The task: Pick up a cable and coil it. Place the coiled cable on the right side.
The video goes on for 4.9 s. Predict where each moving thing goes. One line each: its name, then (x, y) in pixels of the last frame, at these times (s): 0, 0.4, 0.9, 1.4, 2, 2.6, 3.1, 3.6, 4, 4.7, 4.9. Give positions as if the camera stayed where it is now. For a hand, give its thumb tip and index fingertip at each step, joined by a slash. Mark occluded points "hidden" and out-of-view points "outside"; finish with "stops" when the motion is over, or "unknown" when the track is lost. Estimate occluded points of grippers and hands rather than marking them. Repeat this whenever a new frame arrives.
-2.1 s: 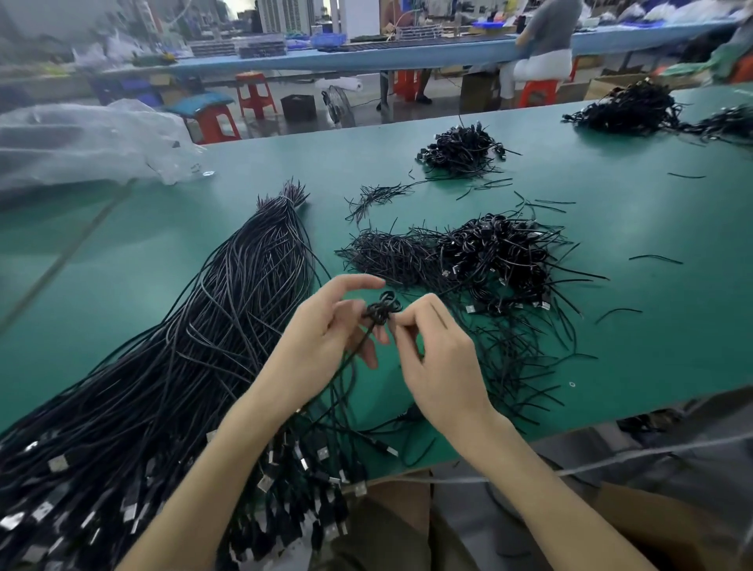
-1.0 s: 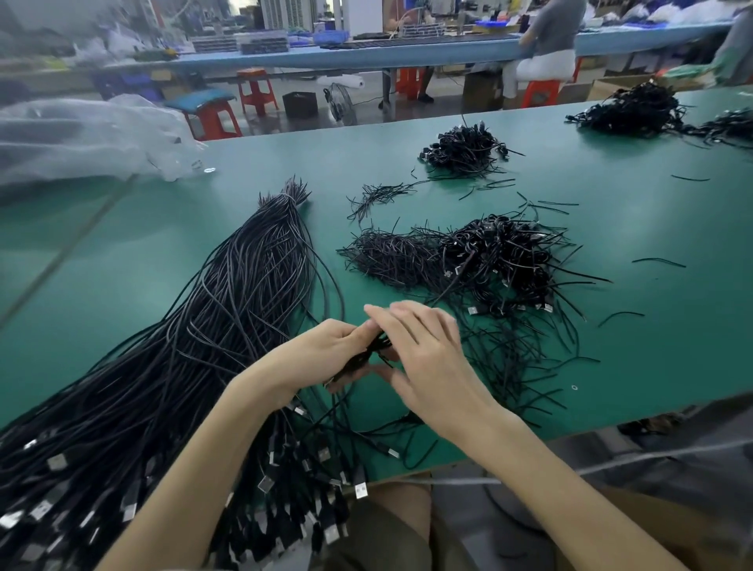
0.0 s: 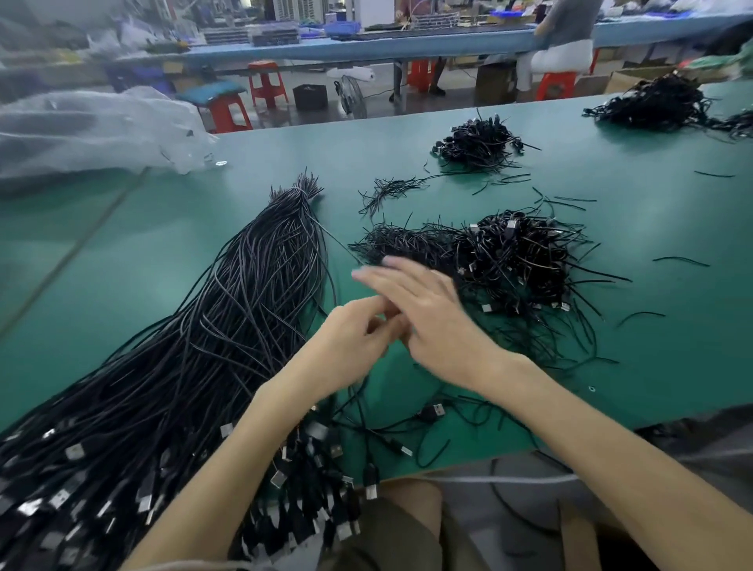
black USB cable: (381, 316) (396, 305) (377, 353) (379, 364) (349, 346) (360, 313) (367, 340) (355, 315) (353, 328) (362, 346) (366, 340)
left hand: (402, 314)/(399, 332) (351, 274)/(384, 276) (319, 257)/(355, 295) (412, 371)/(390, 407) (324, 266)/(379, 276) (363, 298)/(396, 299) (394, 351)/(389, 374) (355, 280)/(389, 293) (360, 286)/(394, 323) (366, 328)/(391, 333) (369, 317)/(393, 338)
right hand: (411, 328)/(362, 271) (405, 329)/(410, 335) (389, 369)/(397, 397) (400, 349)/(424, 371) (365, 363)/(370, 398) (378, 305)/(379, 342) (384, 298)/(398, 334) (370, 313)/(367, 349) (356, 342)/(354, 306) (339, 380)/(352, 342) (349, 367)/(361, 347)

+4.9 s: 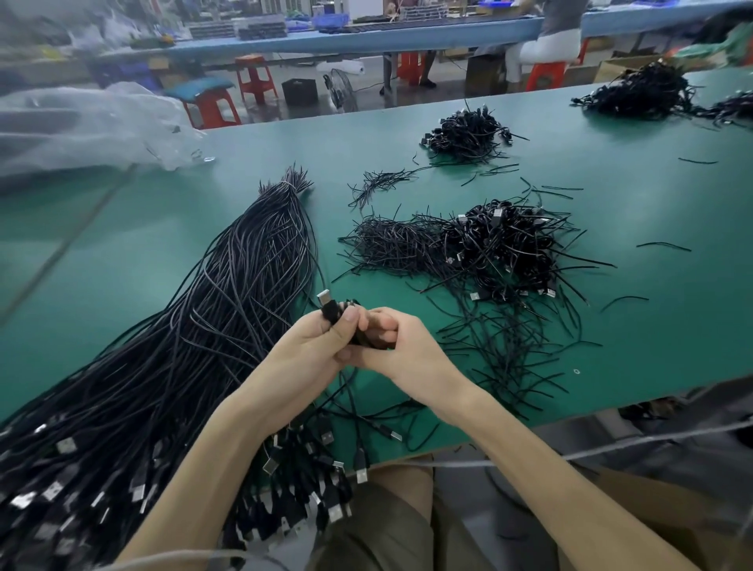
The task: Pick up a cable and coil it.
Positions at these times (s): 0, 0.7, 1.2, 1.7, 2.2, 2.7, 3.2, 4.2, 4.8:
black USB cable: (354, 328) (350, 326) (360, 337) (347, 344) (372, 344) (334, 299) (348, 308) (362, 310) (360, 313)
black twist tie: hidden hidden hidden hidden hidden hidden (429, 340) (417, 323) (417, 290)
left hand: (356, 305)/(380, 325) (358, 343)/(364, 352) (360, 359)/(360, 351) (359, 360)/(359, 329) (377, 351)/(354, 364) (328, 293)/(323, 330) (343, 305)/(337, 338) (358, 308)/(357, 339) (354, 310)/(354, 342)
right hand: (338, 355)/(350, 336) (331, 374)/(351, 342) (346, 372)/(364, 363) (372, 364)/(381, 366) (389, 347)/(392, 352) (432, 304)/(455, 267) (431, 332)/(437, 335) (427, 304)/(418, 298) (429, 285)/(428, 287)

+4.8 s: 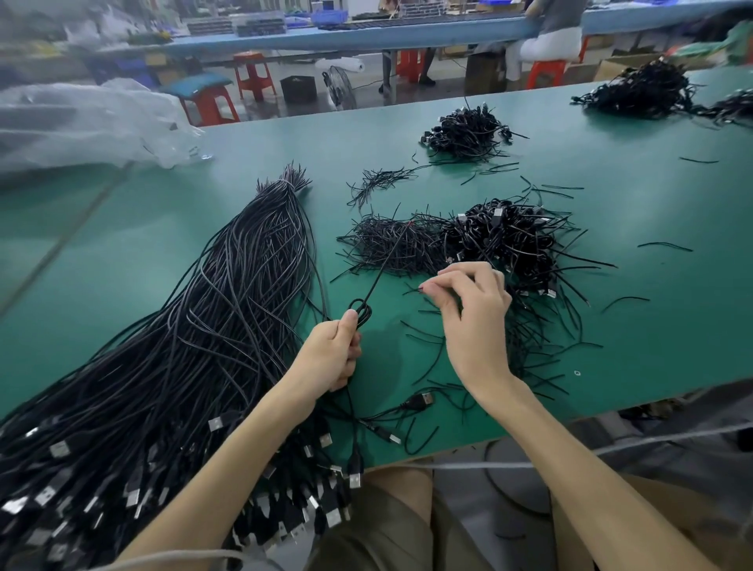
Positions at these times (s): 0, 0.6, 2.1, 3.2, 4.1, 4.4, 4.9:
black USB cable: (359, 313) (374, 306) (373, 326) (369, 331) (363, 324) (351, 325) (356, 332)
black twist tie: (416, 291) (373, 306) hidden hidden hidden hidden hidden
left hand: (353, 310)/(353, 344) (368, 300)/(363, 341) (357, 311)/(343, 352) (350, 322)/(334, 356) (346, 314)/(342, 356) (338, 313)/(340, 347) (342, 316)/(340, 359)
right hand: (429, 285)/(428, 288) (376, 306)/(388, 314) (391, 323)/(388, 317) (386, 330)/(393, 311) (363, 341)/(370, 309) (343, 349)/(336, 307) (334, 357)/(339, 321)

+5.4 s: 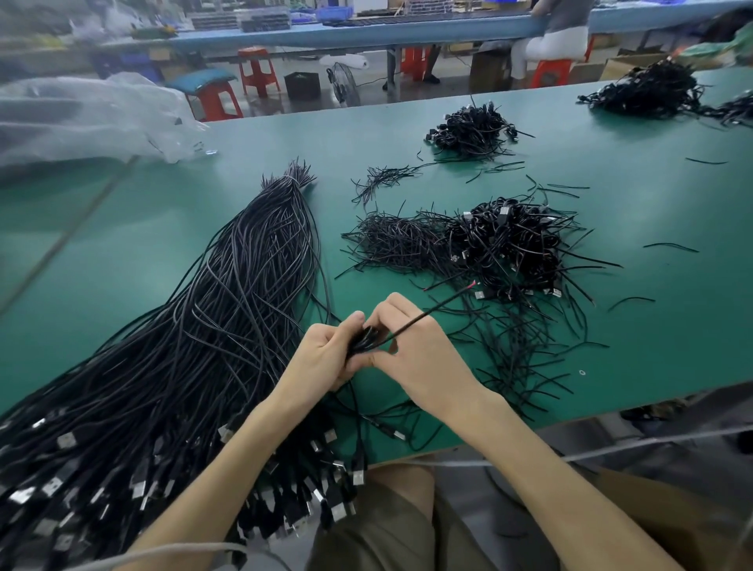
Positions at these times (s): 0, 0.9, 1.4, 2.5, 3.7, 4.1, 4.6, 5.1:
black USB cable: (364, 339) (348, 332) (352, 337) (377, 318) (374, 302) (380, 303) (377, 306) (362, 330)
left hand: (359, 311)/(344, 366) (346, 310)/(332, 356) (348, 299)/(341, 366) (370, 324)/(368, 313) (381, 266)/(385, 275) (383, 306)/(372, 321) (368, 301)/(379, 296) (382, 288)/(343, 332)
right hand: (344, 355)/(371, 339) (342, 347)/(349, 322) (354, 344)/(362, 347) (381, 328)/(389, 343) (407, 308)/(405, 313) (398, 298)/(402, 310) (403, 309)/(405, 319) (378, 322)/(383, 331)

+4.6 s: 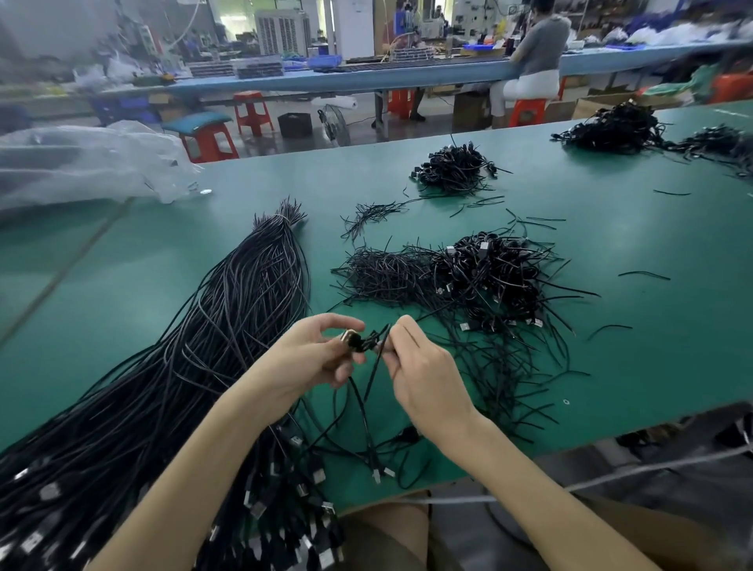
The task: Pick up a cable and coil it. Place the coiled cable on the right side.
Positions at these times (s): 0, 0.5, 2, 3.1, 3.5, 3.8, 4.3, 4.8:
black USB cable: (364, 343) (349, 367) hidden hidden hidden hidden hidden hidden
black USB cable: hidden hidden (417, 366) (394, 370) (349, 317) (354, 379) (327, 356) (333, 338)
left hand: (354, 338)/(366, 332) (367, 325)/(331, 369) (410, 379)/(427, 358) (350, 319)/(359, 348) (363, 328)/(359, 385) (367, 399)/(376, 422) (304, 301)/(341, 297) (331, 346)/(347, 353)
right hand: (389, 345)/(391, 354) (364, 358)/(370, 367) (381, 309)/(368, 311) (399, 393)/(388, 390) (369, 409)/(365, 427) (391, 357)/(412, 376) (345, 378)/(350, 417) (353, 329)/(357, 365)

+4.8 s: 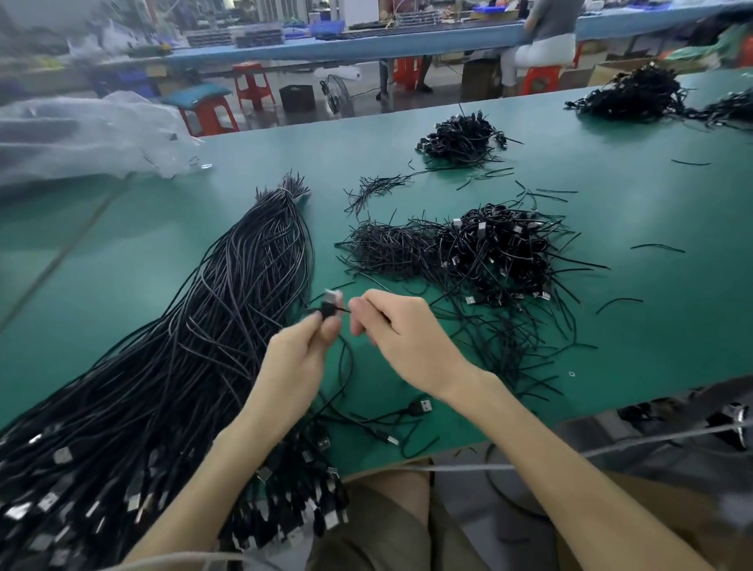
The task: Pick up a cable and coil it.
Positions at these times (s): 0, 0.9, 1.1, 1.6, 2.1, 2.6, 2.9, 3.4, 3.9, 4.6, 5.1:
black USB cable: (337, 310) (329, 320) (324, 323) (353, 323) (383, 318) (355, 281) (353, 279) (352, 279) (373, 287) (387, 299) (390, 311)
black twist tie: hidden hidden hidden hidden hidden (420, 343) (422, 347) (402, 305) (386, 319) (379, 314) hidden
left hand: (334, 317)/(351, 325) (314, 281)/(343, 301) (301, 286)/(323, 314) (343, 323)/(366, 338) (396, 323)/(386, 331) (351, 275)/(349, 304) (349, 283)/(351, 310) (348, 284)/(352, 310) (367, 289)/(365, 320) (377, 298)/(367, 329) (382, 304)/(375, 342)
right hand: (356, 300)/(361, 336) (338, 332)/(333, 354) (337, 329)/(337, 318) (357, 348)/(347, 315) (408, 315)/(394, 321) (430, 299)/(441, 270) (433, 346)/(445, 346) (417, 310)/(422, 318) (391, 306)/(394, 311) (379, 320)/(382, 276) (376, 327)/(368, 309)

